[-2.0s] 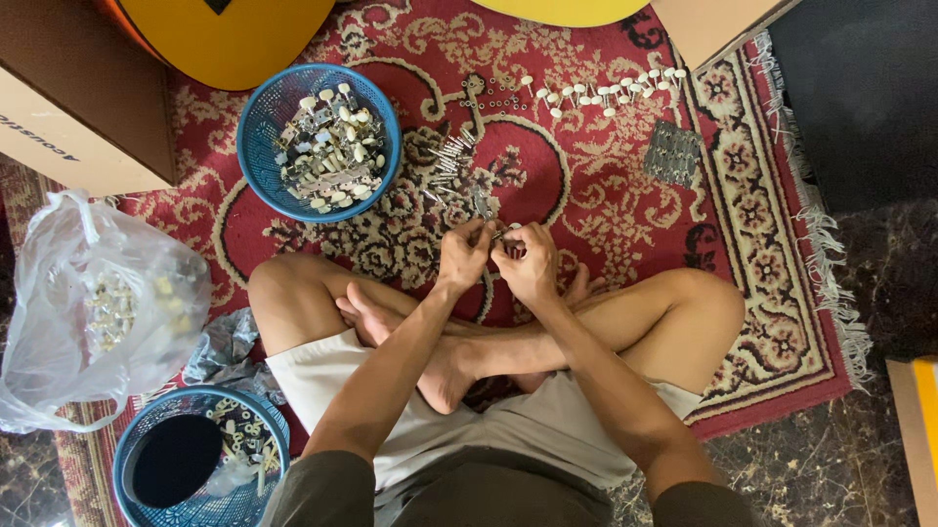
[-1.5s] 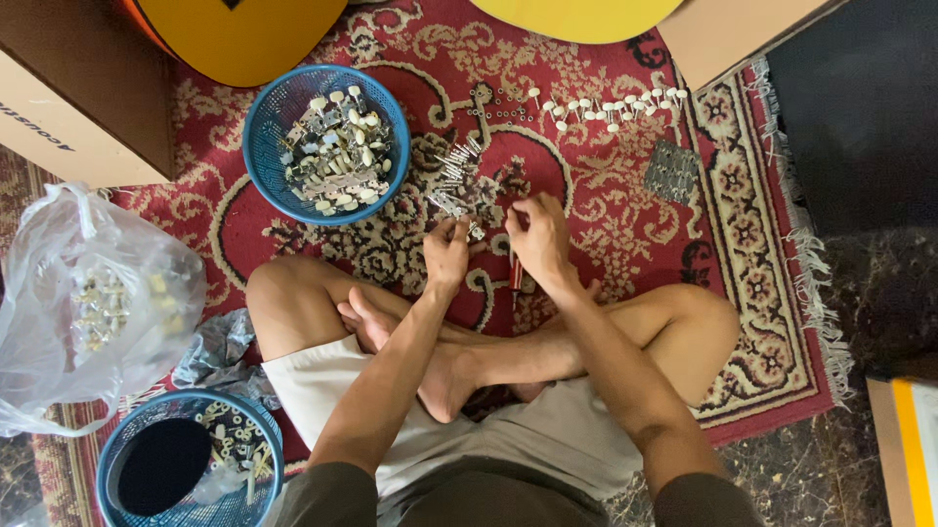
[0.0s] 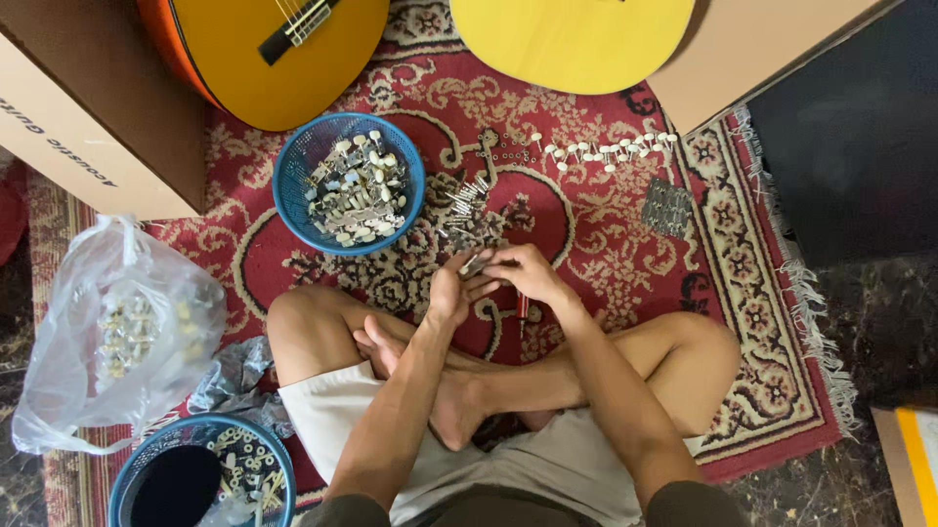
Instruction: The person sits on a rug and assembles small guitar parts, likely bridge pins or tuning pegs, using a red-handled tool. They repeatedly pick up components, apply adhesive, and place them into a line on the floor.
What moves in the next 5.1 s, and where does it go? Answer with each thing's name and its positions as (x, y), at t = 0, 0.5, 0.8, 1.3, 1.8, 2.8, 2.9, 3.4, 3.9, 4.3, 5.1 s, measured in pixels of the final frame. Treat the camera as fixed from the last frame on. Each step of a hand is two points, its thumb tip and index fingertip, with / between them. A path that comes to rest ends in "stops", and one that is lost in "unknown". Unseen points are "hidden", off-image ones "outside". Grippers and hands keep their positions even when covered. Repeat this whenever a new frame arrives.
metal tuner mounting plate: (473, 265) (430, 241) (441, 239) (467, 247) (474, 254) (488, 263) (487, 263) (479, 247) (481, 248) (487, 252) (604, 198)
left hand: (468, 251)/(482, 249) (436, 246)/(441, 247) (452, 237)/(459, 246) (473, 245)/(468, 253) (469, 271)/(470, 278) (469, 274)/(474, 275) (470, 275)/(472, 272) (465, 261)/(466, 250) (484, 262)/(473, 257) (485, 265)/(482, 263) (462, 260)/(469, 277)
right hand: (483, 274)/(482, 268) (459, 225)/(463, 217) (461, 255)/(465, 259) (485, 259)/(489, 263) (567, 202)/(561, 206) (665, 149)/(675, 137) (667, 151)/(678, 136) (505, 258)/(503, 256) (495, 273)/(493, 264) (492, 279)/(501, 273) (597, 225)/(597, 212)

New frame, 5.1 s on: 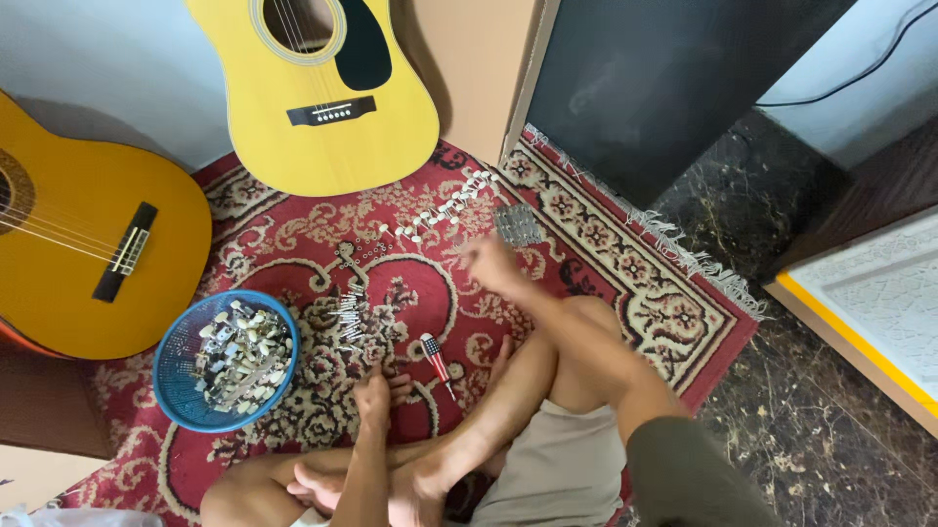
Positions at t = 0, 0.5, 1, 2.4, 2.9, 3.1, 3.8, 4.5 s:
metal tuner mounting plate: (460, 250) (543, 210) (543, 213) hidden hidden hidden hidden hidden
three-peg guitar tuner strip with cream knobs: hidden hidden hidden hidden hidden hidden (180, 345) (345, 404)
left hand: (378, 363)/(394, 373) (371, 352)/(400, 371) (377, 352)/(403, 370) (377, 361)/(377, 374) (207, 340)/(179, 344) (224, 332)/(209, 335) (157, 335)/(161, 349) (319, 386)/(333, 375)
right hand: (468, 273)/(462, 263) (542, 221)/(551, 223) (547, 220)/(546, 219) (473, 324)/(468, 316) (440, 359)/(440, 348) (444, 362)/(442, 354) (457, 389)/(410, 373) (439, 385)/(437, 368)

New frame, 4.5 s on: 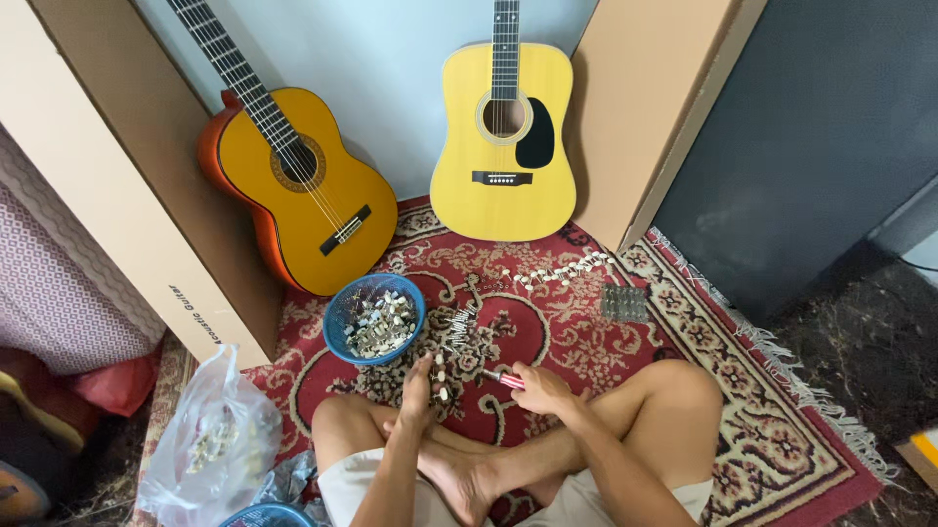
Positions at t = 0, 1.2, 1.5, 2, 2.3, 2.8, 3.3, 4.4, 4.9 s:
red-handled screwdriver: (509, 381) (506, 400) (507, 388) (513, 381) (516, 379) (520, 372) (517, 371) (504, 374) (503, 376)
three-peg guitar tuner strip with cream knobs: (440, 378) (446, 376) (444, 374) (437, 373) (434, 377) (427, 382) (432, 368) (459, 372) (464, 370)
left hand: (429, 353)/(439, 354) (434, 362)/(440, 358) (441, 365)/(443, 361) (430, 365)/(434, 362) (425, 370)/(427, 367) (422, 377)/(423, 371) (426, 359)/(429, 359) (455, 354)/(462, 361) (459, 349)/(466, 359)
right hand: (514, 394)/(517, 382) (500, 406)/(509, 407) (499, 393)/(507, 394) (503, 381)/(516, 389) (506, 380)/(520, 388) (520, 380)/(529, 380) (508, 370)/(517, 373) (498, 364)/(486, 355) (498, 365)/(485, 357)

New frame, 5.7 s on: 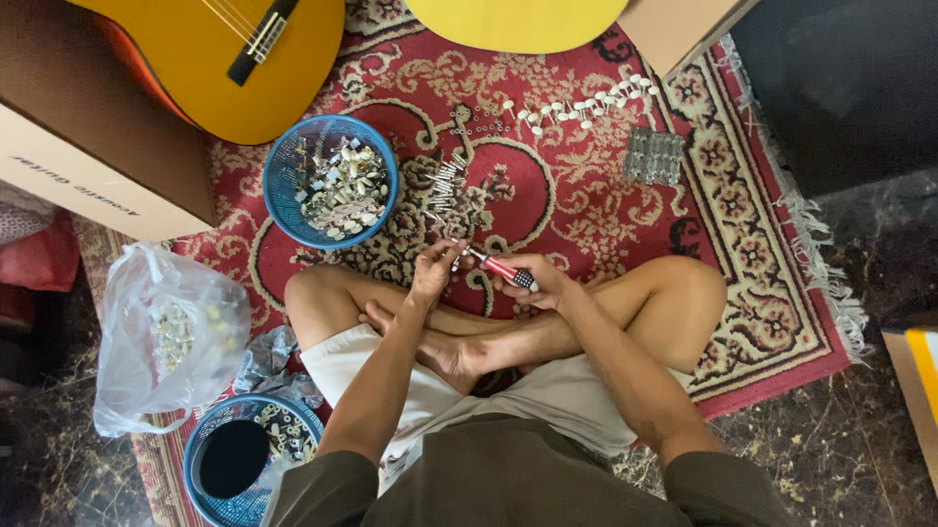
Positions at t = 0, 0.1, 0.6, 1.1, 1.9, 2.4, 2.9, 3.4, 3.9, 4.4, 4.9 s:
red-handled screwdriver: (504, 271) (507, 271) (502, 272) (502, 274) (495, 267) (496, 264) (501, 251) (479, 239) (464, 232) (459, 223) (470, 227)
three-peg guitar tuner strip with cream knobs: (456, 258) (460, 259) (459, 259) (461, 262) (460, 260) (461, 256) (463, 258) (462, 276) (460, 266) stops
right hand: (500, 260)/(491, 267) (501, 256)/(495, 274) (489, 259)/(501, 273) (492, 265)/(495, 275) (495, 275)/(501, 261) (498, 267)/(498, 275) (507, 250)/(507, 239) (481, 241)/(490, 214) (463, 233)/(463, 217) (462, 222)/(459, 207) (468, 226)/(470, 212)

